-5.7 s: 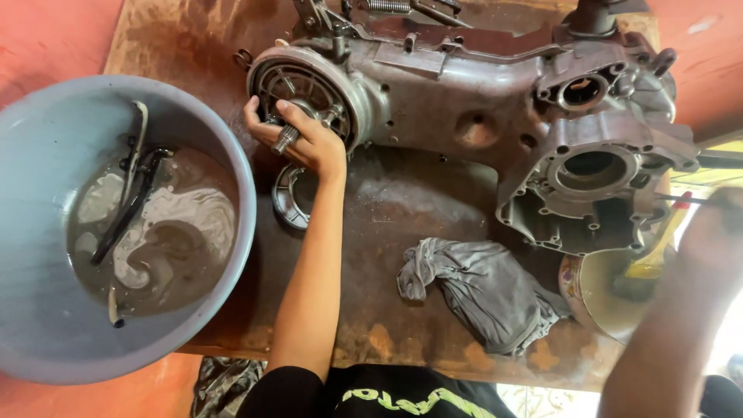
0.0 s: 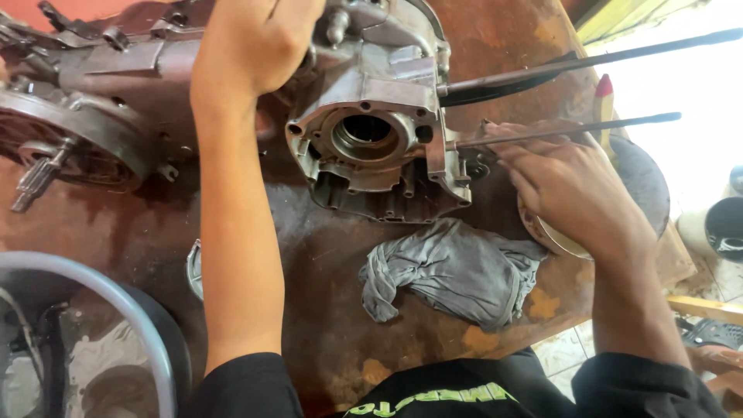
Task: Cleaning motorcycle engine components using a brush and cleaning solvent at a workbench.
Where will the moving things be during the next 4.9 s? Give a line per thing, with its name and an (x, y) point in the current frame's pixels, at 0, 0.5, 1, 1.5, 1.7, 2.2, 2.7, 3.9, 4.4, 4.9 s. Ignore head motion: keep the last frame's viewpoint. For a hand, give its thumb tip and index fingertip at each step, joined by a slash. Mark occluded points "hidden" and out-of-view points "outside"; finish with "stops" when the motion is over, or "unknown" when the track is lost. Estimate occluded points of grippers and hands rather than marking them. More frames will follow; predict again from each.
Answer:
silver engine crankcase: hidden (273, 101) (276, 96) (281, 97) (282, 96) (272, 95) (275, 97) (283, 94) (286, 94) (289, 94)
small folded piece of dark sandpaper: (488, 130) (449, 139) (452, 171) (497, 151) (458, 158) (445, 169) (448, 160) (467, 140) (471, 136) (461, 129)
right hand: (505, 160)/(496, 163) (481, 170)/(457, 155) (473, 186)/(456, 162) (501, 173)/(491, 155) (464, 174)/(460, 152) (454, 194)/(445, 175) (468, 174)/(453, 161) (482, 153)/(478, 141) (495, 159)/(471, 137) (492, 155)/(470, 137)

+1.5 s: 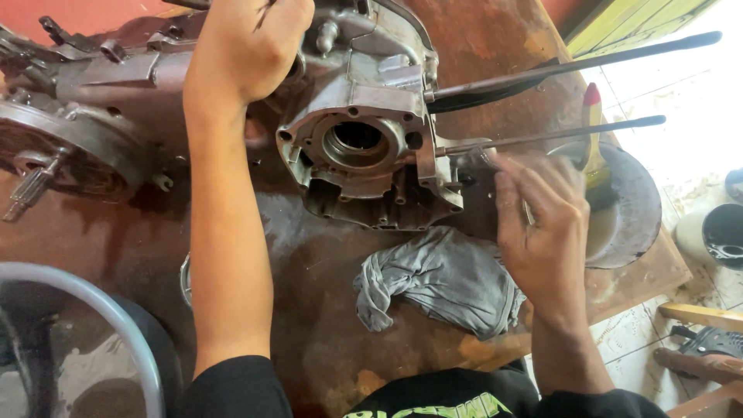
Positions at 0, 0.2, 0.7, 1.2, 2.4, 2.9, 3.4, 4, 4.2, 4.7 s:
small folded piece of dark sandpaper: (490, 159) (453, 165) (440, 176) (443, 167) (463, 149) (466, 145) (457, 139) (548, 216) (556, 209) (448, 137)
left hand: outside/(278, 29) outside/(284, 27) outside/(284, 24) outside/(284, 19) (307, 3)/(296, 22) unknown
right hand: (494, 180)/(484, 162) (459, 180)/(455, 159) (449, 200)/(440, 181) (463, 182)/(448, 169) (477, 162)/(473, 150) (490, 167)/(466, 146) (487, 164)/(466, 147) (541, 228)/(543, 201) (551, 227)/(561, 207) (461, 156)/(452, 151)

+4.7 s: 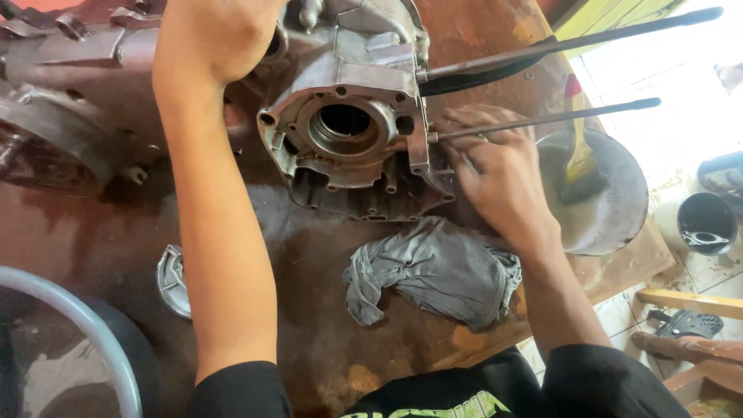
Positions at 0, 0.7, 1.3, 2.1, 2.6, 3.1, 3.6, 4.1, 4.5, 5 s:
silver engine crankcase: (265, 91) (268, 90) (275, 91) (278, 91) (277, 93) (277, 95) (274, 103) (274, 96) stops
small folded piece of dark sandpaper: (441, 128) (468, 138) (457, 133) (478, 138) (457, 156) (461, 167) (466, 162) (450, 162) (457, 155) (482, 120)
left hand: outside/(286, 5) outside/(284, 20) (298, 98)/(290, 108) (287, 13)/(271, 31) unknown
right hand: (455, 147)/(446, 142) (459, 152)/(461, 146) (469, 152)/(468, 143) (469, 138)/(474, 134) (469, 164)/(458, 152) (477, 192)/(457, 166) (480, 170)/(466, 155) (463, 173)/(447, 155) (472, 178)/(448, 152) (487, 133)/(490, 121)

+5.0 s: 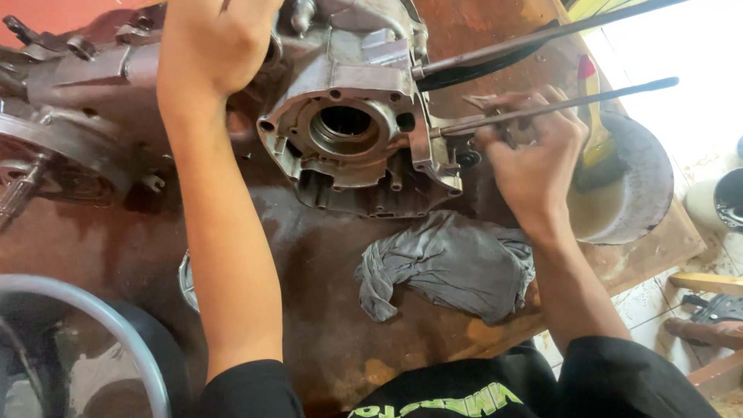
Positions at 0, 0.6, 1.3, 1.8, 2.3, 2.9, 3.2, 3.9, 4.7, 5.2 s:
small folded piece of dark sandpaper: (483, 108) (444, 122) (471, 134) (440, 130) (437, 125) (514, 195) (563, 225) (597, 190) (430, 120) (432, 132)
left hand: outside/(263, 17) outside/(255, 10) outside/(250, 9) outside/(246, 30) outside/(252, 24) outside/(240, 24) outside/(241, 27) outside/(238, 24) outside/(245, 16) outside/(238, 13)
right hand: (489, 122)/(491, 109) (462, 148)/(450, 123) (469, 153)/(473, 140) (466, 164)/(430, 136) (458, 162)/(431, 134) (542, 217)/(520, 187) (574, 221)/(567, 206) (579, 202)/(588, 188) (437, 139)/(444, 113) (438, 144)/(437, 125)

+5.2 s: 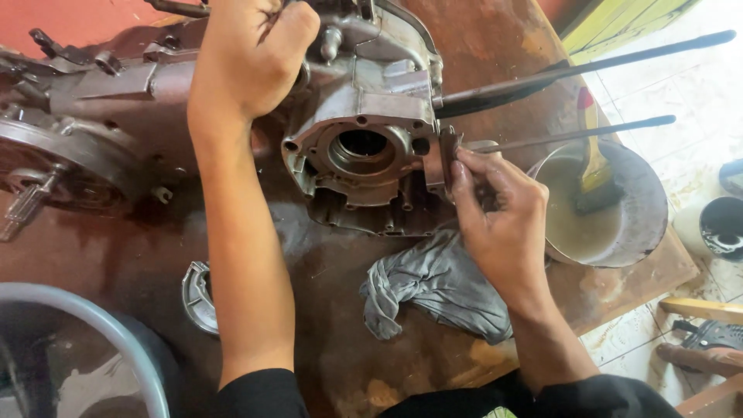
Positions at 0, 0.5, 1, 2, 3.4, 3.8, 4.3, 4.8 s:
small folded piece of dark sandpaper: (450, 153) (439, 142) (441, 168) (443, 142) (489, 172) (457, 180) (455, 158) (578, 203)
left hand: (302, 10)/(280, 43) (304, 12)/(291, 28) (286, 18)/outside (290, 9)/outside (302, 10)/(280, 38) (299, 12)/(303, 29) (300, 5)/(280, 48) (304, 6)/(285, 45)
right hand: (456, 164)/(455, 147) (446, 162)/(448, 151) (443, 172)/(444, 164) (449, 171)/(448, 170) (484, 178)/(488, 167) (467, 199)/(460, 174) (461, 167)/(454, 150) (575, 206)/(574, 196)

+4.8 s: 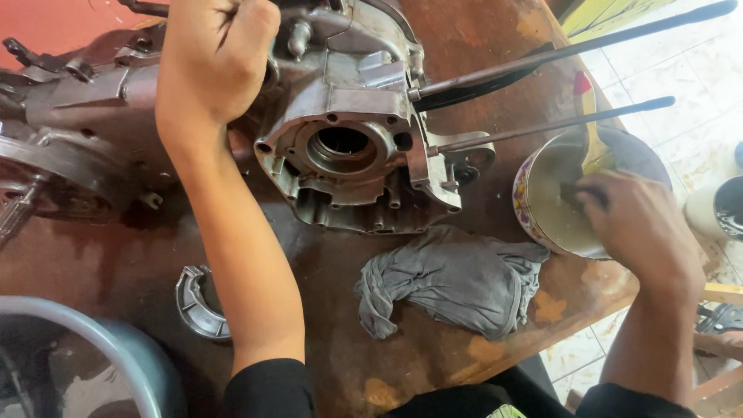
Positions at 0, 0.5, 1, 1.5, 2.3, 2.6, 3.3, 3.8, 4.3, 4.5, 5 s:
small folded piece of dark sandpaper: (580, 194) (579, 216) (451, 144) (435, 154) (453, 172) (441, 186) (473, 193) (564, 210) (543, 194) (457, 181) (439, 161)
left hand: (261, 1)/(246, 45) (264, 1)/(251, 46) outside/(243, 43) (257, 17)/(246, 56) (262, 2)/(250, 44) (260, 6)/(248, 52) (257, 8)/(250, 42) (268, 7)/(254, 51) (263, 2)/(246, 48) stops
right hand: (577, 197)/(576, 187) (574, 220)/(578, 211) (462, 165)/(459, 149) (452, 164)/(441, 154) (474, 190)/(465, 177) (458, 201)/(447, 184) (489, 203)/(480, 190) (561, 224)/(566, 213) (549, 203)/(547, 186) (485, 186)/(468, 179) (454, 177)/(444, 158)

